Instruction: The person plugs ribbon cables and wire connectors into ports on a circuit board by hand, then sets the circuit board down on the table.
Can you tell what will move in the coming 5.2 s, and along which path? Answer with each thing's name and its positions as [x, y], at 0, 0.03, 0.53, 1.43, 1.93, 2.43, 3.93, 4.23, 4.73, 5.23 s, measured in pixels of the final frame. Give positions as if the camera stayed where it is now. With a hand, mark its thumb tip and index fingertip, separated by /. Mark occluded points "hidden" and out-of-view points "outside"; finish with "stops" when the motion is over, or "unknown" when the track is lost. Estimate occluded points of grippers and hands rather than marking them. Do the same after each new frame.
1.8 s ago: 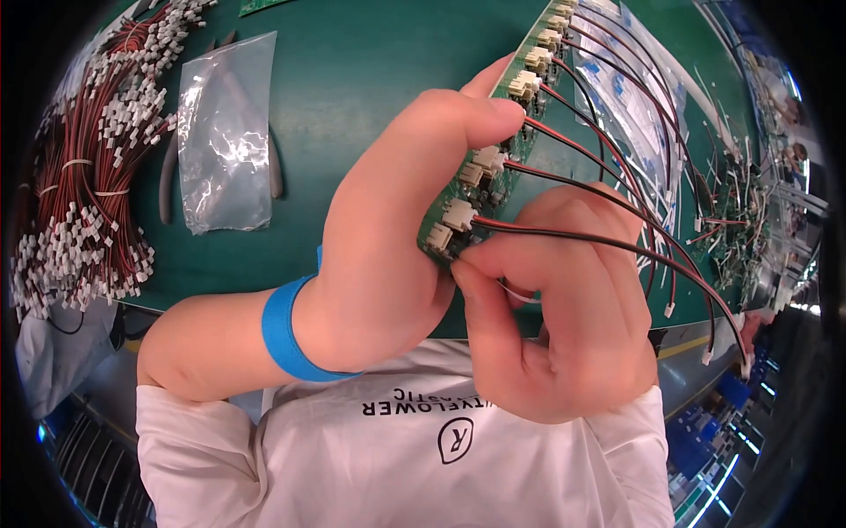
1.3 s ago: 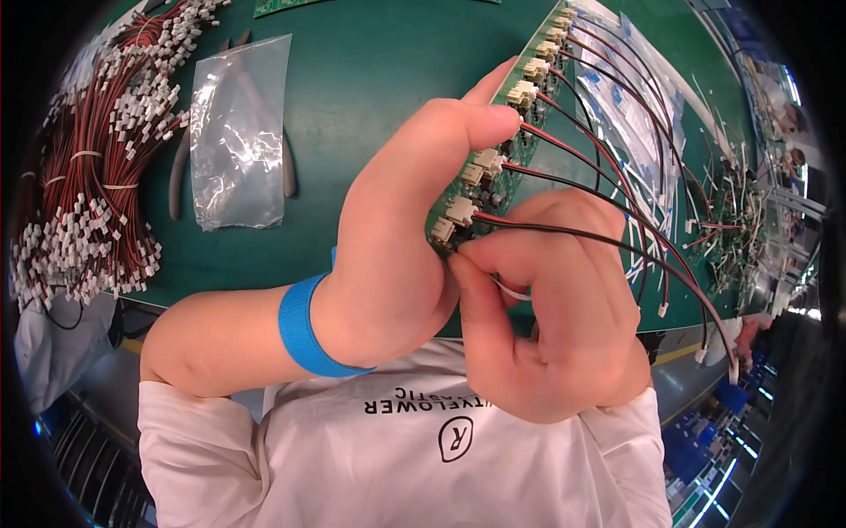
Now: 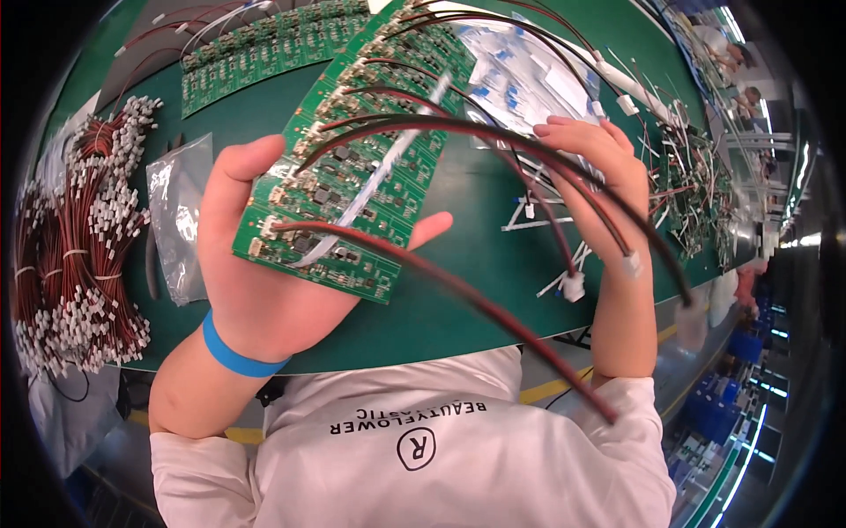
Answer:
green circuit board with red-black wires: [370, 152] [365, 151] [294, 136] [331, 166] [339, 189] [342, 190] [339, 206] [359, 195] [350, 198] [357, 202]
white ribbon cable with blue tips: [390, 161] [382, 160] [284, 120] [397, 209] [431, 255] [439, 253] [412, 263] [443, 258] [434, 253] [431, 256]
white ribbon cable with blue tips: hidden hidden [488, 120] [423, 217] [433, 244] [422, 251] [458, 256] [439, 255] [417, 244] [459, 253]
left hand: [245, 128]/[365, 99] [243, 128]/[368, 96] [187, 110]/[304, 63] [243, 149]/[342, 101] [401, 317]/[301, 142] [400, 319]/[316, 148] [395, 304]/[319, 144] [409, 302]/[333, 145] [406, 318]/[331, 153] [403, 317]/[328, 153]
right hand: [550, 154]/[548, 147] [553, 149]/[550, 141] [501, 155]/[495, 139] [448, 244]/[443, 223] [413, 252]/[400, 227] [397, 262]/[379, 230] [410, 249]/[423, 221] [399, 274]/[400, 235] [416, 249]/[389, 221] [411, 259]/[408, 241]

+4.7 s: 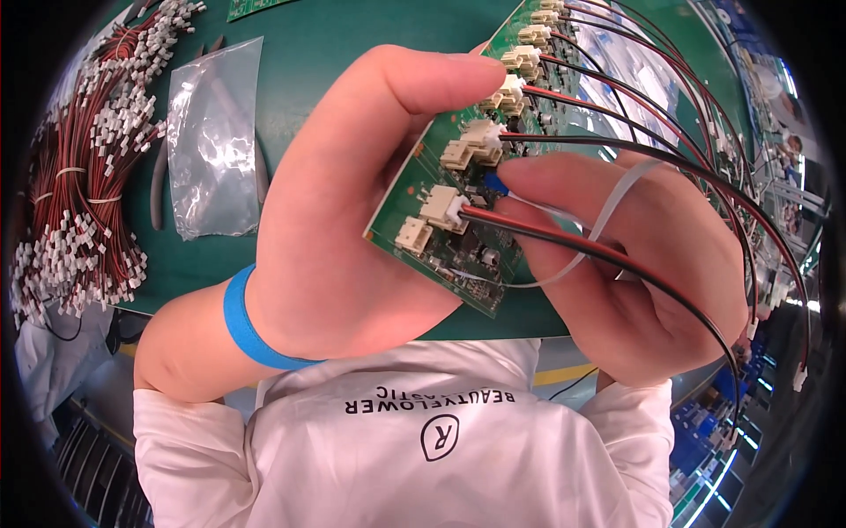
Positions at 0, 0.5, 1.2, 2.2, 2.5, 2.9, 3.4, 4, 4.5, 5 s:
green circuit board with red-black wires: [496, 132] [504, 140] [517, 143] [520, 143] [520, 137] [510, 125] [512, 131] [507, 114] [370, 5] [515, 108]
white ribbon cable with blue tips: [595, 234] [591, 237] [608, 249] [572, 236] [552, 224] [585, 212] [573, 207] [552, 175] outside [621, 226]
white ribbon cable with blue tips: [562, 215] [605, 240] [614, 249] [562, 236] [559, 236] [559, 213] [560, 222] [556, 197] [356, 224] [581, 310]
white ribbon cable with blue tips: hidden hidden hidden hidden hidden hidden hidden hidden [639, 237] [643, 275]
left hand: [507, 299]/[501, 64] [501, 297]/[506, 60] [517, 290]/[519, 64] [422, 103]/[557, 82] [420, 61]/[572, 73] [425, 64]/[568, 78] [423, 57]/[582, 78] [444, 51]/[574, 77] outside [416, 53]/[552, 62]
right hand: [546, 220]/[544, 178] [539, 230]/[548, 209] [526, 233]/[546, 221] [526, 231]/[520, 217] [511, 236]/[508, 222] [528, 232]/[528, 195] [503, 217]/[510, 202] [504, 200]/[506, 180] [608, 313]/[614, 207] [640, 266]/[643, 233]

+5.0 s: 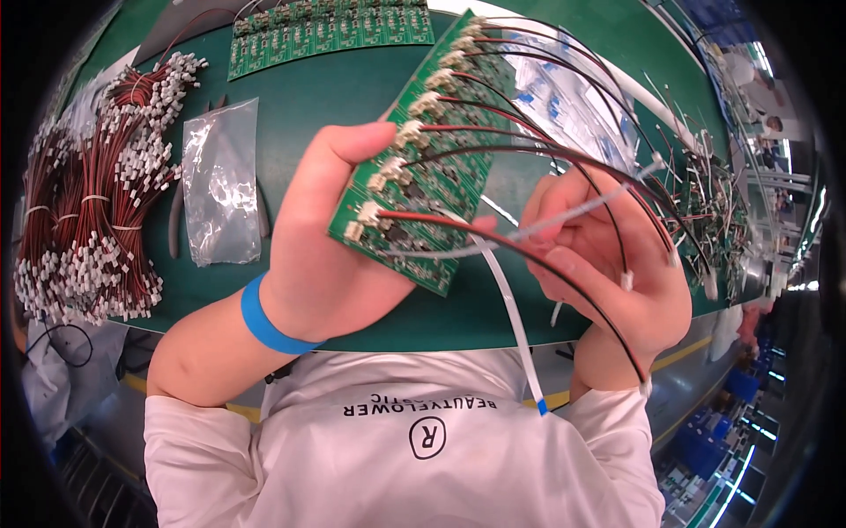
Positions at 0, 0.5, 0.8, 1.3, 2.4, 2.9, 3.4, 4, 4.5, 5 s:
green circuit board with red-black wires: [436, 152] [449, 175] [453, 184] [457, 194] hidden [461, 201] [462, 199] [453, 197] [449, 182] [460, 161]
white ribbon cable with blue tips: [535, 228] [547, 266] [554, 293] [566, 343] hidden [573, 359] [560, 351] [558, 334] [506, 327] [547, 344]
white ribbon cable with blue tips: [509, 301] [518, 312] [514, 313] [511, 325] hidden [530, 322] [548, 323] [544, 314] [548, 307] [498, 320]
white ribbon cable with blue tips: [555, 264] [543, 234] [552, 232] [543, 247] [530, 263] [523, 244] [515, 254] [501, 250] [508, 226] [486, 252]
left hand: [361, 122]/[464, 109] [359, 151]/[477, 141] [363, 151]/[478, 145] [372, 157]/[478, 154] unknown
right hand: [551, 257]/[551, 230] [528, 244]/[537, 220] [513, 266]/[536, 205] [480, 255]/[496, 187] [470, 261]/[502, 208] [479, 230]/[488, 215] [468, 232]/[470, 209] [459, 232]/[462, 209] [462, 228]/[471, 194] [459, 243]/[471, 211]

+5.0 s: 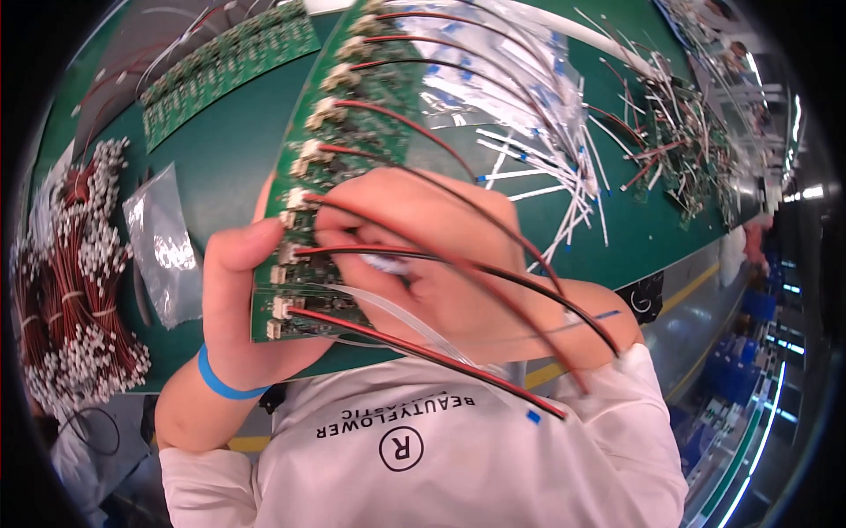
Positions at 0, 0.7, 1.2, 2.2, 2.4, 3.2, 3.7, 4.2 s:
green circuit board with red-black wires: [341, 172] [290, 132] [308, 153] [369, 181] [379, 184] stops
white ribbon cable with blue tips: [489, 346] [222, 255] [349, 319] [386, 385] [389, 383] hidden hidden hidden
white ribbon cable with blue tips: [426, 330] [273, 26] [427, 259] [454, 392] [463, 393] [448, 382] [443, 376] [431, 352]
white ribbon cable with blue tips: [383, 264] [242, 102] [338, 76] [480, 152] [465, 153] [452, 161] [438, 154] [415, 150]
white ribbon cable with blue tips: hidden [547, 141] [539, 148] [398, 220] [408, 226] [398, 231] [399, 228] [396, 222]
left hand: [248, 225]/[336, 190] [180, 153]/[247, 86] [213, 182]/[326, 111] [321, 278]/[374, 160] [322, 286]/[380, 160] [358, 291]/[389, 163] [335, 303]/[396, 162] [348, 303]/[384, 152]
right hand: [354, 262]/[351, 227] [549, 146]/[558, 137] [545, 152]/[550, 142] [419, 223]/[421, 194] [422, 224]/[429, 196] [426, 242]/[423, 211] [426, 232]/[422, 215] [436, 228]/[413, 213]

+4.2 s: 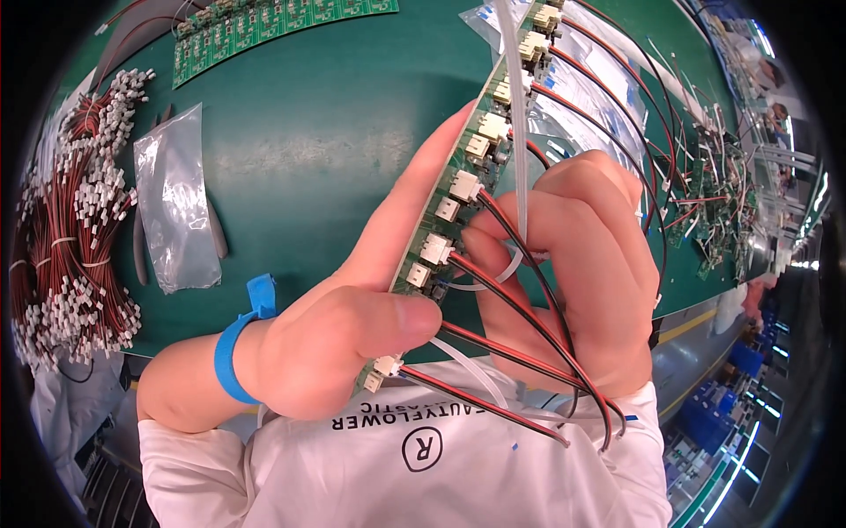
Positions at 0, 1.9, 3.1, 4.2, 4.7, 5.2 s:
green circuit board with red-black wires: [469, 189] [432, 175] [381, 189] [414, 204] [427, 232] [435, 230]
white ribbon cable with blue tips: hidden [406, 447] [242, 434] [446, 463] [483, 472] [492, 455]
white ribbon cable with blue tips: [496, 389] hidden hidden [488, 459] hidden hidden
white ribbon cable with blue tips: [520, 158] [559, 395] [262, 122] [546, 275] [574, 359] [593, 359]
white ribbon cable with blue tips: [469, 231] [615, 252] [282, 68] [582, 193] [574, 313] [612, 297]
white ribbon cable with blue tips: hidden [606, 146] [581, 195] [562, 249] [526, 269] [465, 249]
left hand: [424, 331]/[462, 144] [266, 60]/[495, 129] [245, 67]/[467, 83] [237, 111]/[491, 152] [298, 118]/[532, 216] [335, 134]/[503, 210]
right hand: [506, 245]/[501, 230] [609, 148]/[614, 140] [563, 194]/[559, 165] [480, 215]/[487, 203] [471, 252]/[472, 250] [462, 247]/[474, 251]

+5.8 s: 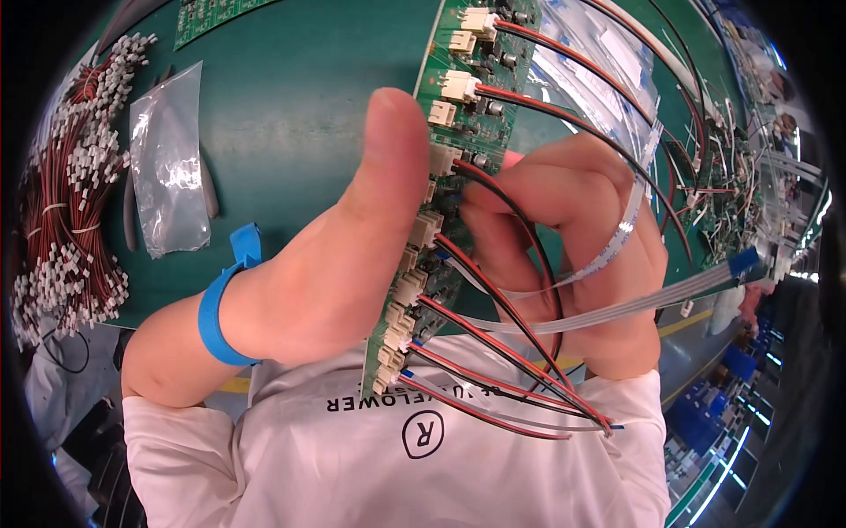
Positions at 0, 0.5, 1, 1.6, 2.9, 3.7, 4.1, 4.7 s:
green circuit board with red-black wires: [452, 174] [449, 177] [449, 158] [439, 168] [387, 101] [398, 130] [422, 158] [415, 140]
white ribbon cable with blue tips: [502, 420] [501, 420] [480, 383] [499, 447] [420, 356] [414, 363] [424, 392] [422, 444]
white ribbon cable with blue tips: [615, 312] [609, 297] [536, 279] [615, 299] [466, 142] [496, 144] [554, 198] [617, 249]
white ribbon cable with blue tips: [621, 238] [603, 228] [508, 208] [586, 293] [524, 86] [533, 104] [585, 156] [647, 237]
white ribbon cable with blue tips: [469, 198] [465, 194] [442, 189] [549, 213] [478, 202] [520, 220] [552, 246] [558, 259]
white ribbon cable with blue tips: hidden hidden hidden hidden [617, 108] [594, 183] [609, 178] [543, 120]
left hand: [376, 37]/[505, 256] [400, 58]/[502, 249] [379, 103]/[493, 178] [351, 22]/[514, 151] [260, 20]/[446, 59] [316, 33]/[461, 91] [334, 56]/[479, 112] [294, 20]/[481, 112]
right hand: [471, 194]/[483, 191] [472, 215]/[475, 207] [448, 203]/[463, 194] [470, 206]/[483, 182] [621, 113]/[628, 110] [601, 195]/[618, 180] [575, 235]/[562, 144] [561, 131]/[549, 113]

